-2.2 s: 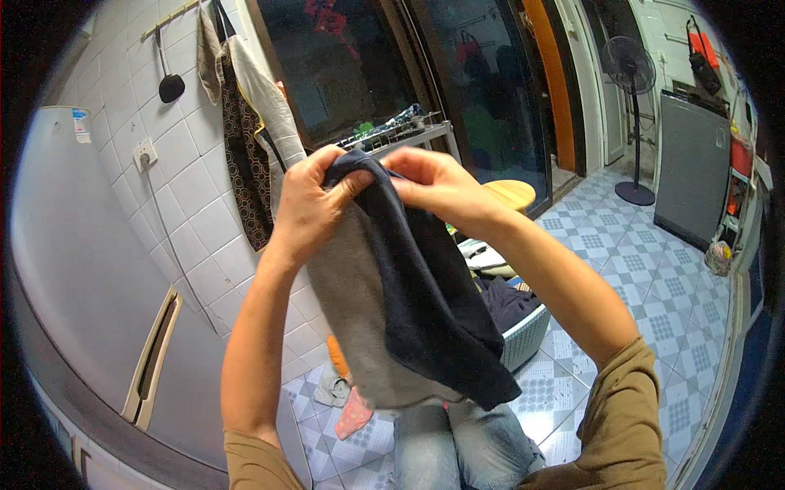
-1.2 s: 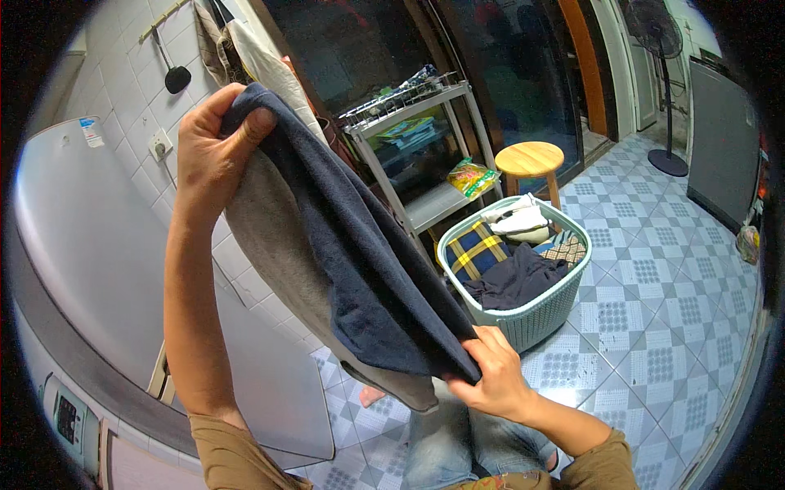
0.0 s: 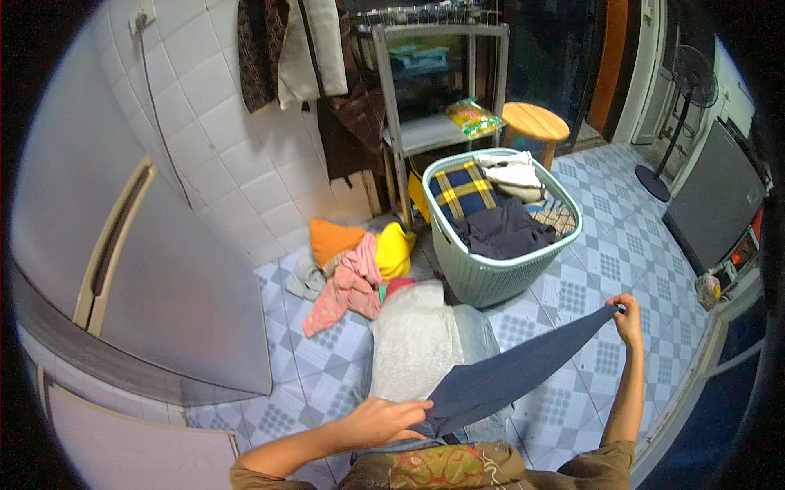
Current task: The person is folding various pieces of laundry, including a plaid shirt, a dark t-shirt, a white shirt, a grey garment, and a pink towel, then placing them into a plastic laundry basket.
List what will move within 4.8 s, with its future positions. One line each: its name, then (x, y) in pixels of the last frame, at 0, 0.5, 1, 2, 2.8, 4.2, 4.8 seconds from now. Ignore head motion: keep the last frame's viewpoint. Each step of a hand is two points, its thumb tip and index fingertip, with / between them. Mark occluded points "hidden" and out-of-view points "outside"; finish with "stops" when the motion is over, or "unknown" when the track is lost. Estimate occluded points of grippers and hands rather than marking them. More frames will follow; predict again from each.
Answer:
grey shirt with navy sleeves: (435, 361) (431, 376) (417, 380) (420, 343) (423, 330) (478, 385) (476, 351)
left hand: (421, 439)/(413, 419) (439, 467)/(443, 450) (427, 470)/(425, 451) (420, 377)/(410, 343) (375, 356)/(385, 340) (434, 431)/(440, 423) (440, 338)/(435, 313)
right hand: (616, 307)/(613, 302) (494, 183)/(490, 171) (391, 310)/(389, 293) (443, 387)/(448, 351) (472, 345)/(462, 331) (521, 427)/(520, 412) (494, 351)/(496, 347)

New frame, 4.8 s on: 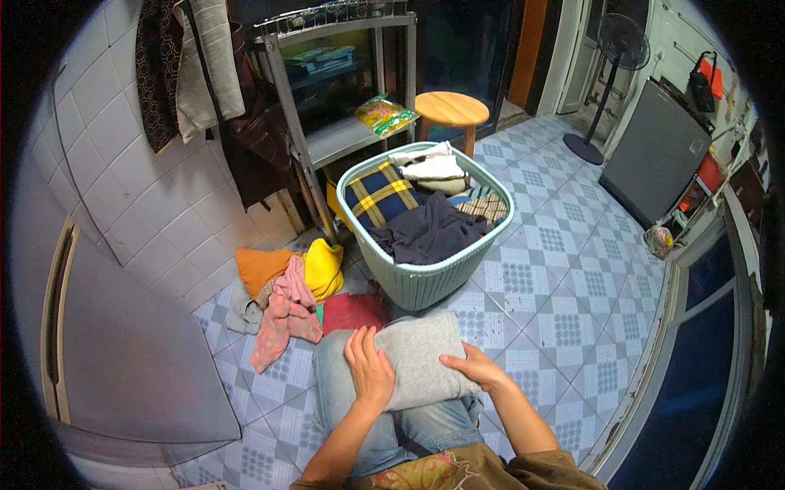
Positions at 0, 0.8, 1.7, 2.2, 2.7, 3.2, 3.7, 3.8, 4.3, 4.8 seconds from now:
grey shirt with navy sleeves: (423, 360) (469, 203) stops
orange top with patterned sleeves: (261, 269) (261, 269) (261, 269) (227, 224) (267, 221) (382, 244) (314, 224) (307, 216) (252, 276) (274, 269)
left hand: (383, 353)/(371, 329) (375, 349)/(366, 330) (278, 293)/(273, 297) (201, 200)/(200, 191) (199, 163)/(197, 153) (304, 172)/(292, 140) (230, 131)/(243, 122) (230, 122)/(234, 106) (114, 162)/(129, 149) (121, 189)/(133, 183)
right hand: (443, 354)/(445, 347) (485, 230)/(498, 214) (465, 251)/(466, 245) (454, 248)/(457, 239) (346, 220)/(338, 202) (307, 141)/(318, 152) (408, 132)/(408, 127) (429, 103)/(429, 102) (425, 275)/(396, 242) (435, 127)/(428, 113)

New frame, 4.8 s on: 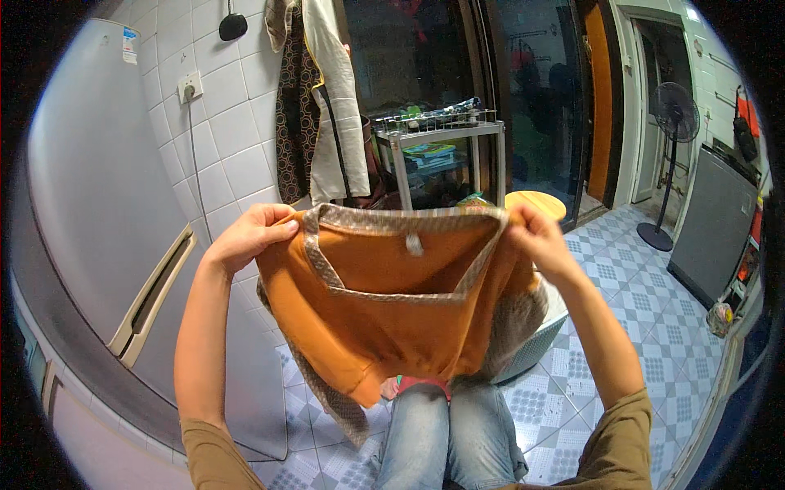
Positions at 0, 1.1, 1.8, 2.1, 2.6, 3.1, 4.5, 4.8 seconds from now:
orange top with patterned sleeves: (399, 306) (442, 252) (395, 270) (406, 341) (434, 438) (420, 435) (441, 429) (438, 440)
left hand: (293, 227)/(299, 227) (407, 146)/(375, 114) (390, 172)/(369, 161) (332, 365)/(320, 366) (419, 480)/(425, 470) (459, 472)/(461, 445) (472, 487)/(488, 463) (475, 485)/(490, 461)
right hand: (508, 230)/(505, 220) (396, 123)/(390, 125) (493, 276)/(485, 263) (538, 332)/(536, 323) (507, 456)/(522, 440) (521, 406)/(507, 402) (571, 340)/(576, 326) (536, 390)/(528, 391)

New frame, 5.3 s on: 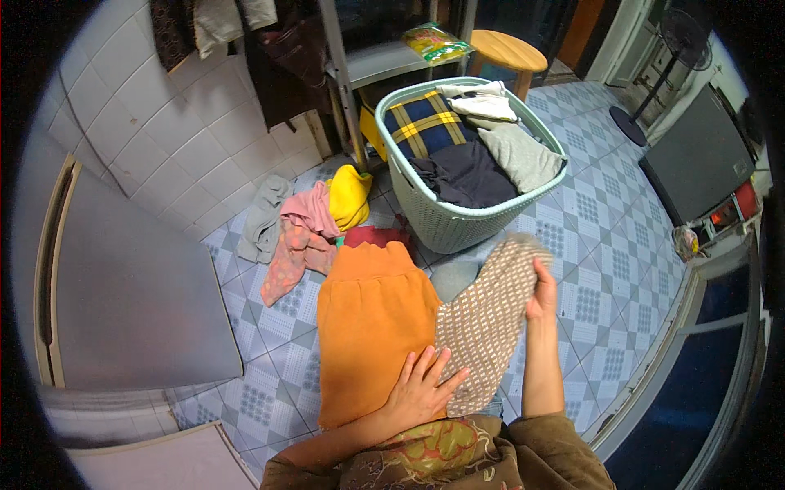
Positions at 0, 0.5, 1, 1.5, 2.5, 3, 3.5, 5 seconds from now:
orange top with patterned sleeves: (395, 333) (368, 346) (376, 347) (372, 341) (377, 345) (377, 346) (377, 343) (430, 179)
left hand: (450, 397)/(468, 372) (447, 413)/(429, 363) (396, 379)/(417, 367) (318, 331)/(330, 336) (341, 376)/(359, 356) (340, 384)/(361, 380) (342, 387)/(371, 370) (397, 196)/(387, 168)
right hand: (537, 257)/(525, 251) (326, 237)/(325, 220) (339, 320)/(338, 308) (363, 373)/(346, 339) (402, 319)/(385, 299) (437, 384)/(401, 383) (433, 380)/(412, 367) (490, 168)/(487, 151)

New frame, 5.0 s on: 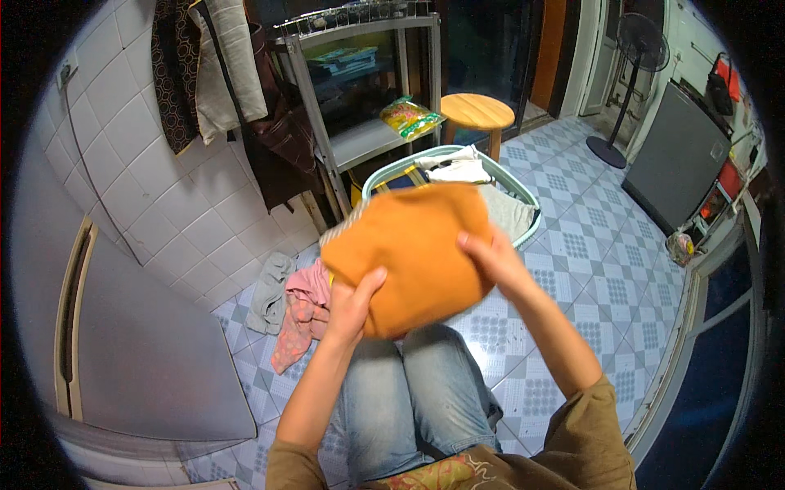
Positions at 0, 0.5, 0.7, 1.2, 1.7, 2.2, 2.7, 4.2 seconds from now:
orange top with patterned sleeves: (408, 257) (444, 237) (455, 235) (445, 238) stops
pink towel: (309, 284) (309, 284) (309, 284) (309, 284) (313, 282) (273, 261) (308, 306) (397, 426)
left hand: (384, 275)/(374, 250) (418, 248)/(403, 224) (428, 242)/(425, 234) (334, 299)/(323, 292) (308, 278)/(303, 280) (229, 166)/(232, 186) (264, 140)/(263, 165) (205, 310)/(210, 318)
right hand: (461, 239)/(459, 222) (468, 246)/(489, 237) (482, 243)/(500, 237) (490, 241)/(503, 234) (492, 240)/(504, 223) (379, 257)/(406, 212) (294, 257)/(323, 189) (551, 268)/(539, 258)

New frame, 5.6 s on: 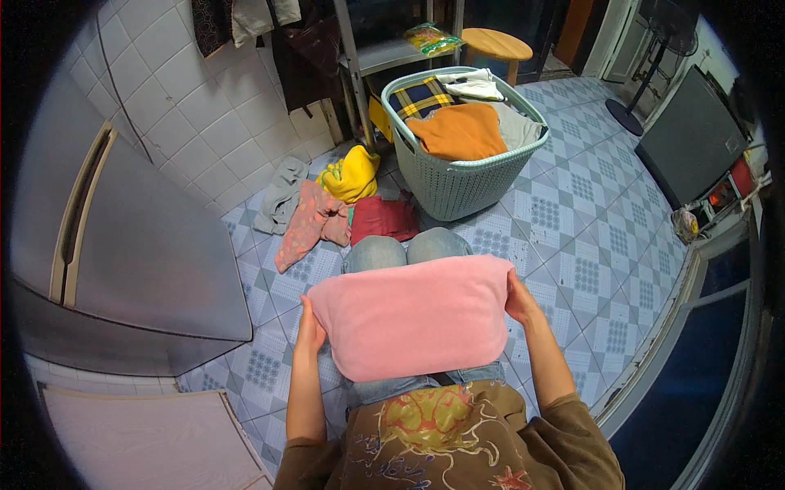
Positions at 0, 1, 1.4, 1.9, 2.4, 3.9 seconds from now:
pink towel: (411, 317) (409, 297) (393, 300) (367, 304) (365, 305) (414, 296)
left hand: (307, 295)/(327, 290) (271, 284)/(277, 278) (266, 290)/(274, 280) (271, 295)/(277, 280) (274, 294)/(278, 276) (427, 297)/(431, 260)
right hand: (511, 270)/(493, 269) (539, 249)/(536, 239) (493, 278)/(506, 238) (393, 296)/(399, 266) (384, 303)/(388, 268) (443, 308)/(471, 288)

